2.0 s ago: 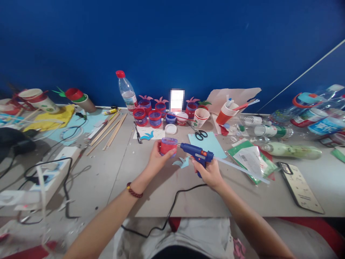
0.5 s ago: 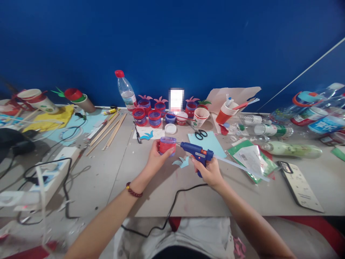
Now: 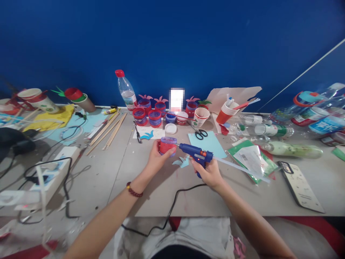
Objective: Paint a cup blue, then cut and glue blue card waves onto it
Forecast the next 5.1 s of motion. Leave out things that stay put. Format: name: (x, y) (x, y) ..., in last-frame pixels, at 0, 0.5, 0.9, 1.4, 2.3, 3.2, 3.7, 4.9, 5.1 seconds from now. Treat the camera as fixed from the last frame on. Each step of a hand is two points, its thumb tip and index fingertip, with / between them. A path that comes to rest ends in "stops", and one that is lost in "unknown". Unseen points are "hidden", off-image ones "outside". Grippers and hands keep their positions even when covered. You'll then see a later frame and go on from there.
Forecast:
left hand: (175, 147)/(166, 142) (175, 149)/(167, 142) (175, 148)/(167, 142) (174, 146)/(168, 141) (173, 146)/(169, 142) (173, 146)/(169, 141) (173, 146)/(168, 141) (169, 144)/(162, 137) (170, 144)/(162, 137)

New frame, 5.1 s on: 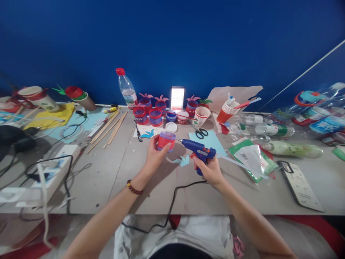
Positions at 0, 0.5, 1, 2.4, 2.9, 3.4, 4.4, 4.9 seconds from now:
red and blue painted cup: (167, 141) (168, 141) (168, 142) (45, 166) outside (92, 167) (169, 135) (173, 132)
blue hot glue gun: (201, 150) (200, 151) (200, 151) (174, 157) (119, 166) (115, 161) stops
light blue card wave cutout: (183, 161) (183, 161) (183, 161) (183, 161) (183, 161) (183, 161) (180, 162) (188, 150)
left hand: (170, 142)/(162, 136) (171, 143)/(163, 136) (172, 144)/(164, 136) outside/(79, 136) outside/(1, 180) unknown
right hand: (193, 156)/(191, 158) (192, 156)/(191, 159) (192, 156)/(194, 162) (173, 161)/(175, 177) (110, 175)/(129, 178) (108, 167)/(118, 170) (182, 162)/(181, 156) (190, 153)/(191, 151)

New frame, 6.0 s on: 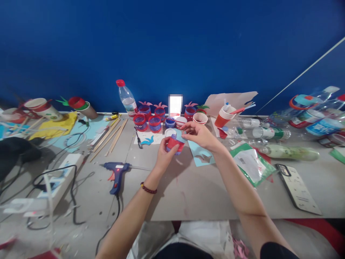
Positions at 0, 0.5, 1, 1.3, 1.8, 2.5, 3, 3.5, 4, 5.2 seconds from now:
right hand: (182, 136)/(181, 130) (182, 136)/(180, 130) (181, 142)/(179, 130) (181, 142)/(178, 130) (183, 140)/(177, 131) (181, 143)/(174, 135) (179, 144)/(175, 134) (178, 145)/(173, 136) (177, 144)/(173, 136) (178, 146)/(180, 148)

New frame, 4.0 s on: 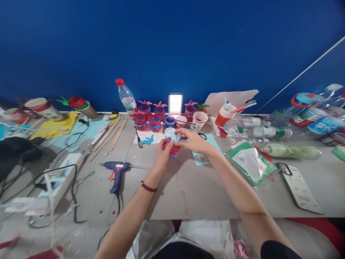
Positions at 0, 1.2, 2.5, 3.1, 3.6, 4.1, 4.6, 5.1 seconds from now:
right hand: (177, 144)/(173, 135) (178, 145)/(180, 148) (174, 141)/(175, 141) (173, 140)/(177, 145) stops

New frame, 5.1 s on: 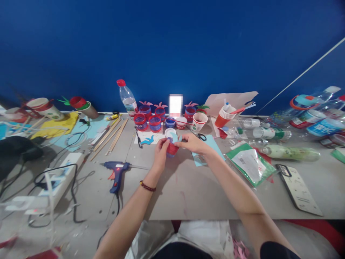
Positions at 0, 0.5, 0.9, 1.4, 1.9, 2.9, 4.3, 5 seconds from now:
right hand: (173, 144)/(177, 147) (172, 143)/(176, 146) (172, 139)/(177, 146) (173, 146)/(174, 145) (172, 145)/(173, 146) (175, 144)/(177, 146) (174, 141)/(178, 131) (179, 138)/(178, 137)

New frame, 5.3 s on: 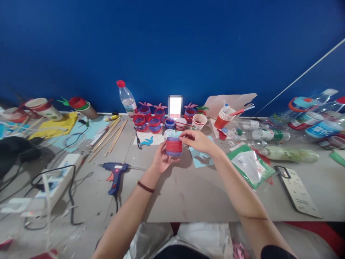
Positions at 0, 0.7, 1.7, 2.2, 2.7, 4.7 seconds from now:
red and blue painted cup: (174, 147) (181, 139) stops
large white paper sheet: (229, 104) (229, 104) (229, 104) (229, 104) (229, 104) (216, 144)
left hand: (167, 140)/(175, 143) (154, 137)/(167, 134) (193, 165)/(188, 172) (192, 162)/(180, 168) (192, 163)/(186, 169) (188, 164)/(189, 156)
right hand: (180, 139)/(180, 140) (186, 141)/(185, 142) (204, 122)/(209, 129) (230, 110)/(228, 120) (230, 118)/(226, 115) (254, 134)/(256, 137)

